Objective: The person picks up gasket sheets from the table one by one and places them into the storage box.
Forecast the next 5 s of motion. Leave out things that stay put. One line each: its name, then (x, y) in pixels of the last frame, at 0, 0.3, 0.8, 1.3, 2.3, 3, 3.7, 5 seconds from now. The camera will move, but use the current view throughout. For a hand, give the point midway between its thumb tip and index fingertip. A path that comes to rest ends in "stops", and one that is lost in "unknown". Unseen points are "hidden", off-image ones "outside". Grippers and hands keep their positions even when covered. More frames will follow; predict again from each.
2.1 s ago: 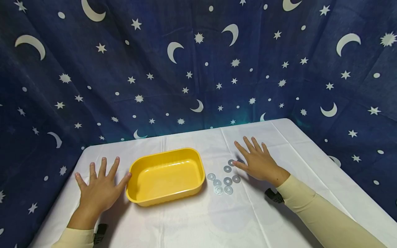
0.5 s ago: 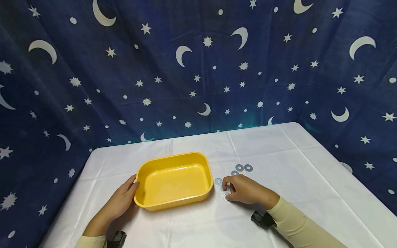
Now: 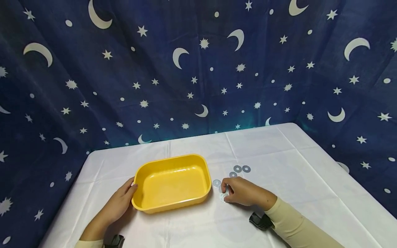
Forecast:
silver metal washer gasket: (223, 197) (223, 197) (224, 197) (223, 198) (221, 193) (211, 183) (194, 180) (180, 188)
right hand: (226, 198) (226, 198) (225, 198) (224, 198) (221, 193) (211, 182) (194, 181) (180, 187)

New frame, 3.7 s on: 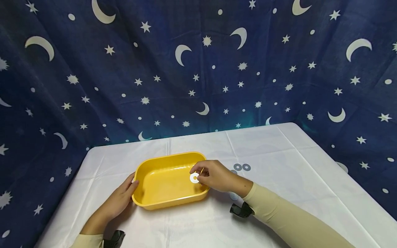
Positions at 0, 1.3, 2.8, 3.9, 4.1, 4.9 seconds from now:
silver metal washer gasket: (195, 178) (181, 185) (182, 188) stops
right hand: (195, 179) (180, 184) (182, 185) (212, 170) (215, 169) (217, 176)

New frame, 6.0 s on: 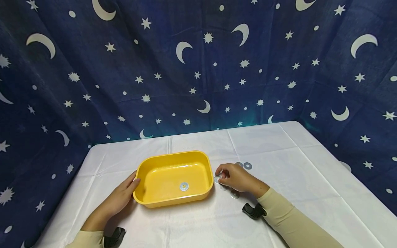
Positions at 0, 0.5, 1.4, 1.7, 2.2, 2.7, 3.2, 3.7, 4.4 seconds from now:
silver metal washer gasket: (218, 180) (218, 180) (218, 180) (218, 180) (218, 180) (218, 180) (218, 180) (219, 179) (215, 171)
right hand: (218, 181) (218, 181) (218, 182) (218, 182) (220, 182) (220, 180) (221, 180) (222, 177) (217, 169)

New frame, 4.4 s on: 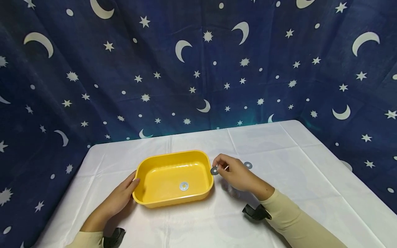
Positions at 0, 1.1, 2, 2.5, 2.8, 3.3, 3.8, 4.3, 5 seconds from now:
silver metal washer gasket: (215, 171) (186, 170) (182, 177) stops
right hand: (217, 169) (187, 169) (182, 175) (184, 175) (185, 176) (184, 175) (183, 162) (206, 161) (223, 171)

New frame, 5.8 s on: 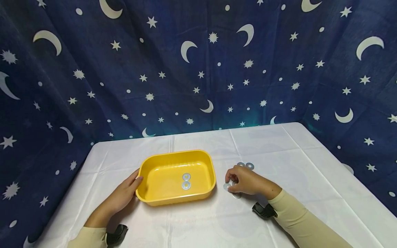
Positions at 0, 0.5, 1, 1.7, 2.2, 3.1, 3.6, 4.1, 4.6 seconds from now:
silver metal washer gasket: (228, 187) (228, 187) (228, 188) (227, 188) (227, 189) (225, 177) (214, 169) (202, 161) (190, 159)
right hand: (230, 188) (230, 189) (230, 189) (229, 187) (229, 187) (226, 176) (213, 168) (202, 160) (190, 158)

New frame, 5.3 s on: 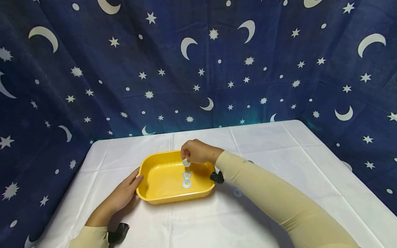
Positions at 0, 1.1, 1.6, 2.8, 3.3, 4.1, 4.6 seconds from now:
silver metal washer gasket: (187, 163) (179, 172) (176, 174) stops
right hand: (187, 162) (182, 171) (178, 175) (180, 168) (193, 161) (222, 168) (231, 178)

